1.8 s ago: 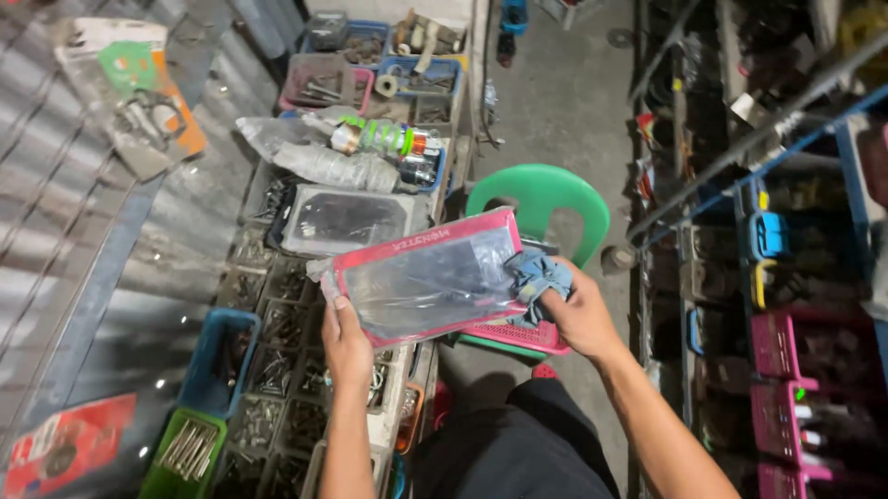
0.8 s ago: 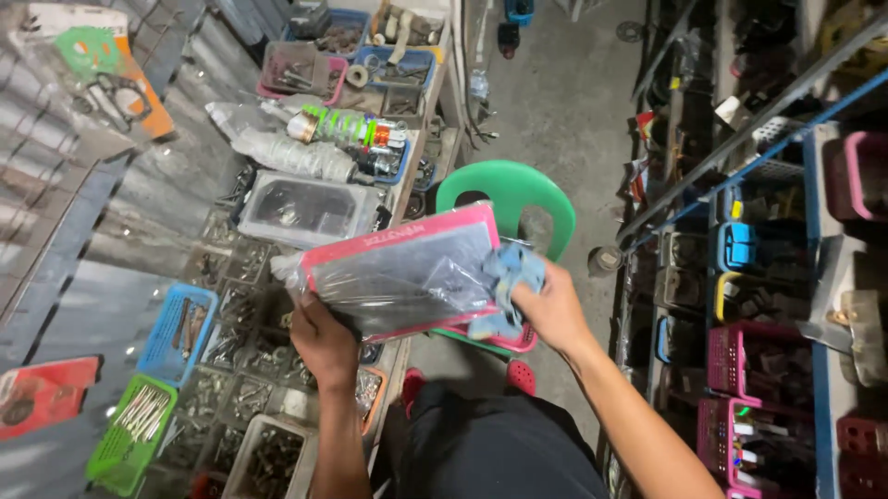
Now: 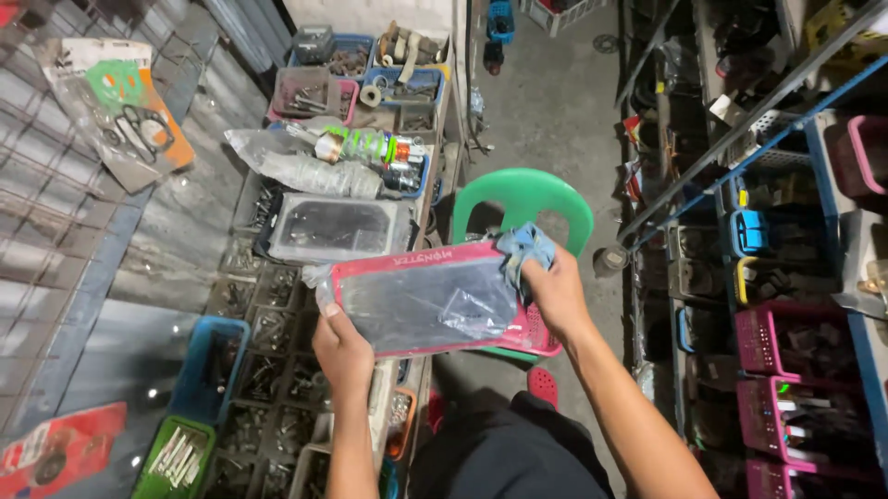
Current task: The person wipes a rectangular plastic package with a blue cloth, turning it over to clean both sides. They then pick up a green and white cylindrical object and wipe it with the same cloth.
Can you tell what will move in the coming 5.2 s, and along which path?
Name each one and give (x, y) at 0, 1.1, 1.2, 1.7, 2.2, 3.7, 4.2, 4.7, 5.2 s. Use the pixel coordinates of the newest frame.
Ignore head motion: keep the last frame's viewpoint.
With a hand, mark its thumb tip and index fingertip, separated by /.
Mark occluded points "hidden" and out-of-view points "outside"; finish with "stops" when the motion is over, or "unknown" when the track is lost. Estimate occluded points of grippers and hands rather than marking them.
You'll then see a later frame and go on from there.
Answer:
pink-framed plastic package: (423, 301) (433, 301) (452, 300) (537, 310) (488, 317) (535, 353) (544, 328) (513, 358) (441, 392)
blue cloth: (524, 252) (533, 318) (557, 325) (615, 265) (574, 274) (494, 268) (571, 285) (469, 279) (413, 292)
left hand: (334, 307)/(348, 305) (346, 310)/(363, 319) (360, 309)/(383, 331) (435, 305)/(465, 319) (394, 309)/(396, 284) (448, 310)/(458, 326) (450, 304)/(460, 317) (430, 322)/(443, 327) (362, 335)/(378, 351)
right hand: (515, 268)/(518, 266) (528, 326)/(526, 321) (559, 337)/(548, 310) (630, 291)/(596, 249) (571, 294)/(555, 273) (500, 299)/(486, 255) (587, 316)/(559, 273) (472, 309)/(455, 270) (417, 330)/(402, 277)

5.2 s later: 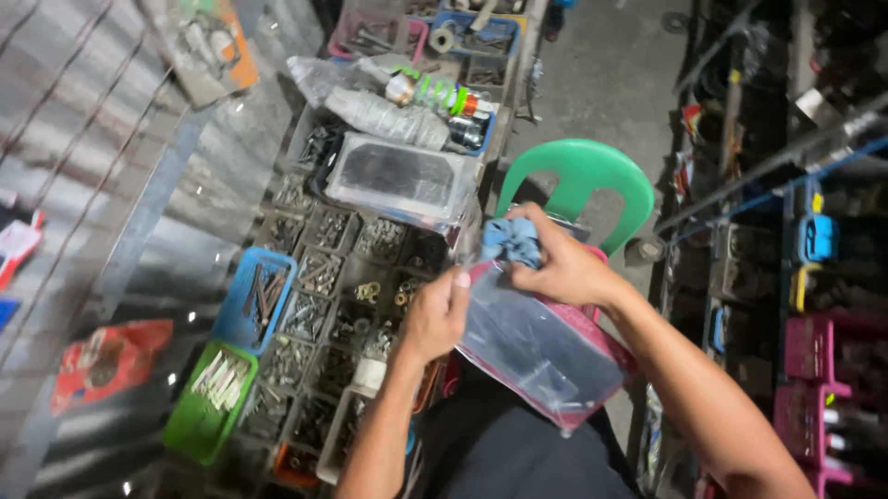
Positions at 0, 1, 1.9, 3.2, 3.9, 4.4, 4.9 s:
pink-framed plastic package: (538, 344) (607, 298) (589, 301) (523, 280) (601, 276) (544, 272) (577, 256)
blue cloth: (512, 241) (626, 252) (580, 233) (588, 253) (677, 257) (624, 312) (630, 303)
left hand: (464, 276)/(472, 295) (524, 249)/(525, 272) (514, 261)/(512, 278) (439, 236)/(452, 253) (502, 260)/(512, 276) (471, 256)/(473, 248) (526, 257)/(521, 243)
right hand: (512, 280)/(503, 224) (648, 291)/(618, 246) (594, 273)/(567, 232) (597, 281)/(570, 251) (683, 259)/(660, 223) (607, 304)/(611, 291) (626, 286)/(628, 289)

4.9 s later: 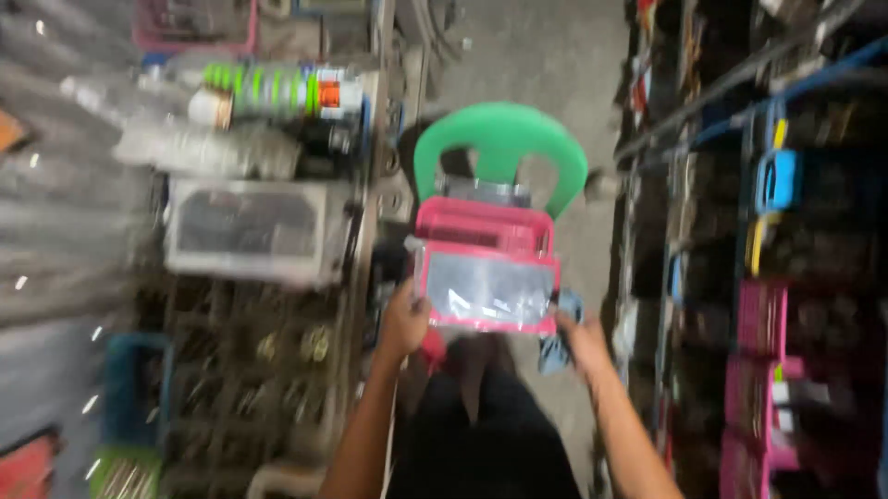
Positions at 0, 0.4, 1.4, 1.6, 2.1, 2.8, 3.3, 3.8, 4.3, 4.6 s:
pink-framed plastic package: (488, 290) (504, 209) (499, 181) (499, 183) (496, 180) (496, 163) hidden hidden hidden hidden
blue cloth: (559, 327) (557, 239) (537, 196) (533, 199) (529, 198) (517, 194) (408, 226) (377, 275) (394, 341) (396, 345)
silver-framed plastic package: (253, 229) (253, 229) (253, 229) (253, 229) (253, 229) (253, 229) (253, 229) (253, 229) (313, 248) (316, 252)
left hand: (426, 305)/(422, 283) (454, 224)/(458, 212) (476, 178)/(464, 173) (475, 179)/(464, 183) (472, 179)/(464, 178) (482, 186)/(466, 167) (386, 248)/(383, 241) (332, 297)/(348, 292) (349, 315)/(354, 311) (352, 318)/(361, 315)
right hand: (552, 310)/(557, 307) (550, 229)/(556, 222) (534, 177)/(536, 189) (532, 180)/(537, 194) (527, 186)/(536, 193) (510, 198)/(519, 195) (389, 214)/(404, 203) (354, 255)/(359, 252) (373, 318)/(372, 314) (374, 325)/(375, 325)

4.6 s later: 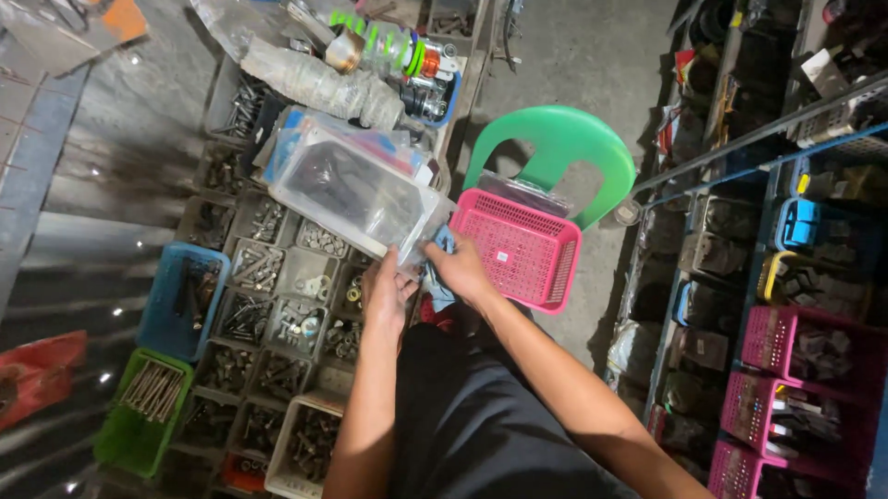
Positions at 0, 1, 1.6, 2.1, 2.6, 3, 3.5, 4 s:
blue cloth: (438, 270) (443, 239) (449, 196) (437, 76) (435, 30) (407, 1) outside outside
green and white shock absorber: (390, 51) (390, 51) (390, 51) (390, 51) (390, 51) (383, 37) (377, 41) (396, 34)
silver-framed plastic package: (358, 190) (355, 176) stops
clear plastic bag: (372, 47) (372, 47) (372, 47) (372, 47) (372, 47) (359, 24) (350, 18) (365, 2)
left hand: (392, 247)/(396, 251) (380, 225)/(374, 219) (376, 207)/(381, 226) (408, 87)/(379, 49) (392, 32)/(385, 2) outside (348, 1)/outside outside
right hand: (422, 248)/(423, 248) (470, 190)/(450, 200) (454, 177)/(453, 175) (463, 28)/(444, 43) (434, 25)/(438, 10) (402, 12)/outside (394, 5)/outside (415, 3)/outside

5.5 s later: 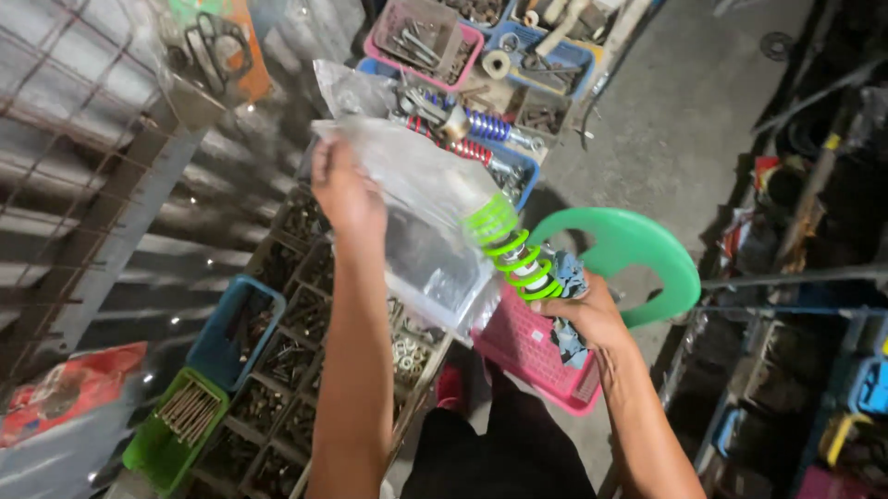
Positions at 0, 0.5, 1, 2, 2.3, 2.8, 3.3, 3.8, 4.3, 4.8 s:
blue cloth: (569, 302) (572, 411) (569, 459) outside outside outside outside outside outside outside
green and white shock absorber: (515, 252) (528, 308) (533, 327) (540, 454) (589, 479) (579, 495) outside outside (607, 471) (694, 482)
clear plastic bag: (413, 173) (409, 253) (417, 286) stops
left hand: (339, 138)/(336, 137) (345, 252)/(343, 249) (308, 316)/(267, 318) outside outside outside outside outside outside outside
right hand: (528, 309)/(540, 276) (524, 414)/(541, 377) (526, 461)/(545, 426) outside outside outside outside outside outside outside

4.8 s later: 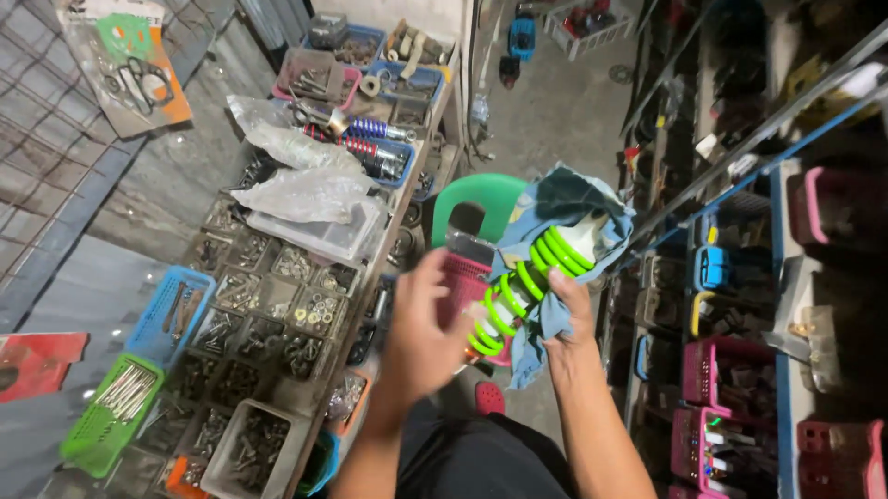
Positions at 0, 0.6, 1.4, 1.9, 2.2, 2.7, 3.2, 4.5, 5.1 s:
blue cloth: (562, 243) (515, 196) (430, 288) (434, 254) (227, 210) (158, 254) (184, 294) outside outside
green and white shock absorber: (524, 288) (429, 252) (373, 243) (278, 259) (230, 278) (165, 312) (189, 355) outside outside
left hand: (481, 311)/(445, 251) (439, 313)/(433, 286) (349, 262)/(352, 206) (298, 263)/(278, 222) (262, 274)/(208, 238) (197, 310)/(115, 286) (203, 321)/(124, 314) outside outside
right hand: (554, 279)/(546, 251) (496, 235)/(467, 218) (432, 265)/(417, 261) (420, 271)/(429, 255) (253, 265)/(242, 230) (167, 292)/(169, 280) (196, 311)/(184, 302) outside outside

